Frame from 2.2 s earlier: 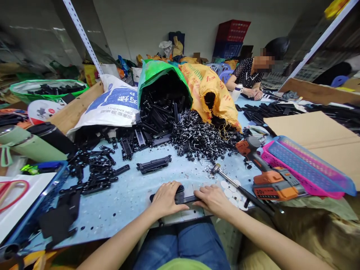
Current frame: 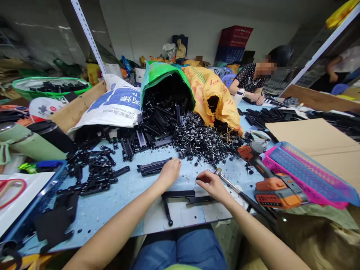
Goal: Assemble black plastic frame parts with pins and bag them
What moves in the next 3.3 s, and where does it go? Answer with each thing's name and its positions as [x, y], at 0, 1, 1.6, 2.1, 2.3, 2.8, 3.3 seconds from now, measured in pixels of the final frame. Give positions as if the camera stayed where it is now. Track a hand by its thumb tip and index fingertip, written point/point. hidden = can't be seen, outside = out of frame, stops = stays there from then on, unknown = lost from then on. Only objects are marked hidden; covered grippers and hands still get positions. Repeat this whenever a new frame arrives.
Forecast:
short black plastic link arm: [167, 211] [166, 210] [166, 210] [164, 195] [163, 196] [167, 210] [182, 210]
left hand: [180, 165]/[182, 166] [165, 186]/[164, 192] [160, 203]/[159, 205] [193, 207]/[190, 194] [193, 209]/[191, 194] [170, 212]/[166, 219] [182, 206]/[180, 198]
right hand: [198, 180]/[197, 178] [198, 192]/[194, 192] [198, 200]/[192, 191] [197, 206]/[192, 192] [199, 207]/[193, 193] [165, 205]/[158, 193] [189, 205]/[187, 191]

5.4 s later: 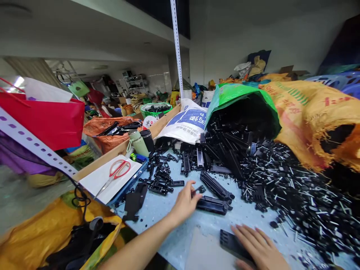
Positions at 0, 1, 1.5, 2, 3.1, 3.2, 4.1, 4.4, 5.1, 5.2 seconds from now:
black plastic channel bar: hidden [239, 233] [240, 259] [242, 250] [232, 258] [235, 260] [244, 264] [244, 264] [236, 256] [236, 256]
short black plastic link arm: [198, 191] [222, 223] [219, 230] [226, 268] outside outside outside stops
long black plastic support arm: hidden hidden hidden [349, 175] outside outside outside stops
left hand: [199, 193]/[197, 186] [225, 231]/[228, 215] [219, 234]/[216, 213] [234, 250]/[252, 251] outside/[249, 260] outside/[249, 262] [284, 230]/[287, 234] [225, 225]/[229, 229] [202, 231]/[212, 235] [205, 229]/[213, 235]

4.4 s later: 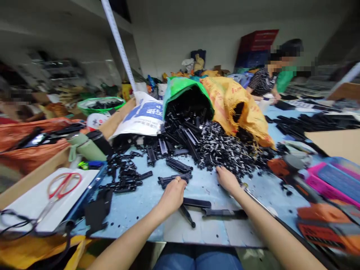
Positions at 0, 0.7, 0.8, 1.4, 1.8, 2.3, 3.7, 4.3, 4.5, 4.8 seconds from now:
black plastic channel bar: [196, 203] [194, 201] [194, 202] [194, 201] [196, 202] [204, 205] [179, 177] [177, 175] stops
short black plastic link arm: [188, 216] [188, 216] [188, 216] [187, 213] [190, 217] [181, 203] hidden hidden hidden hidden
long black plastic support arm: [224, 214] [224, 214] [224, 214] [224, 214] [215, 212] [217, 208] hidden hidden hidden hidden
black plastic channel bar: hidden hidden hidden hidden hidden hidden [189, 139] [191, 200] [192, 194] [194, 193]
short black plastic link arm: hidden hidden hidden hidden hidden hidden [143, 176] [152, 169] [173, 181] [176, 188]
left hand: [185, 186]/[188, 188] [170, 199]/[178, 198] [172, 196]/[179, 198] [180, 195]/[183, 195] [191, 208]/[192, 195] [208, 216]/[203, 202] [172, 174]/[171, 166] [153, 174]/[155, 167] [172, 185]/[175, 175] [180, 190]/[182, 180]
right hand: [219, 173]/[218, 173] [211, 197]/[215, 195] [211, 195]/[215, 194] [208, 201]/[209, 201] [213, 217]/[209, 200] [216, 215]/[210, 198] [191, 149]/[193, 142] [195, 206]/[187, 191] [187, 189]/[183, 181] [188, 188]/[183, 177]

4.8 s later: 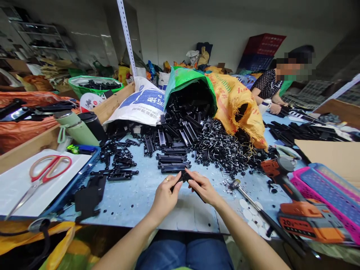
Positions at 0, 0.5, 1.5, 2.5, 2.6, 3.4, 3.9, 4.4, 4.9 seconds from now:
black plastic channel bar: [195, 187] [190, 193] [186, 194] [189, 196] stops
short black plastic link arm: [178, 180] [179, 188] hidden hidden hidden [182, 208] stops
long black plastic support arm: hidden hidden [238, 132] [205, 212] [207, 209] [215, 205] [215, 205] [204, 206] [210, 206]
left hand: [182, 183]/[183, 172] [179, 186]/[178, 174] [190, 195]/[193, 195] [201, 206]/[198, 188] [203, 215]/[198, 193] [203, 169]/[204, 163] [181, 174]/[186, 173] [168, 193]/[174, 196] [176, 197]/[180, 190]
right hand: [189, 181]/[184, 170] [191, 178]/[187, 168] [237, 135]/[239, 135] [211, 218]/[215, 212] [210, 215]/[215, 209] [216, 185]/[218, 182] [214, 184]/[211, 182] [204, 198]/[201, 199] [206, 209]/[202, 194]

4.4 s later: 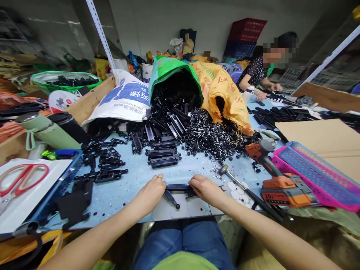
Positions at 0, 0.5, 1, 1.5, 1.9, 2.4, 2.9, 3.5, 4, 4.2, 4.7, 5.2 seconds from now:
black plastic channel bar: [178, 187] [179, 187] [186, 191] [188, 211] [177, 207] [160, 169] stops
short black plastic link arm: [172, 199] [172, 200] [165, 190] hidden hidden hidden hidden hidden hidden hidden hidden hidden
black plastic channel bar: hidden hidden hidden hidden hidden [173, 121] [182, 157] [191, 185] [190, 185] [188, 185] [184, 187] [179, 184]
short black plastic link arm: hidden hidden hidden hidden hidden hidden [142, 154] [162, 178] [174, 178] [174, 175] [174, 188] [173, 200]
long black plastic support arm: hidden hidden hidden hidden hidden hidden hidden hidden hidden hidden [223, 127] [202, 149]
left hand: [157, 186]/[164, 188] [166, 189]/[170, 182] [192, 199]/[188, 186] [182, 198]/[178, 203] [168, 217]/[176, 190] [141, 153]/[137, 149] [146, 157]/[146, 150] [165, 178]/[167, 167] [177, 180]/[179, 169] [175, 179]/[177, 167] [178, 189]/[189, 181] [174, 167]/[174, 160]
right hand: [193, 186]/[190, 188] [196, 195]/[191, 183] [197, 198]/[192, 184] [203, 204]/[206, 203] [176, 179]/[170, 168] [175, 127]/[178, 119] [178, 154]/[177, 147] [192, 188]/[184, 185] [187, 177]/[182, 166] [185, 182]/[180, 169] [222, 129]/[223, 128] [222, 159]/[221, 150]

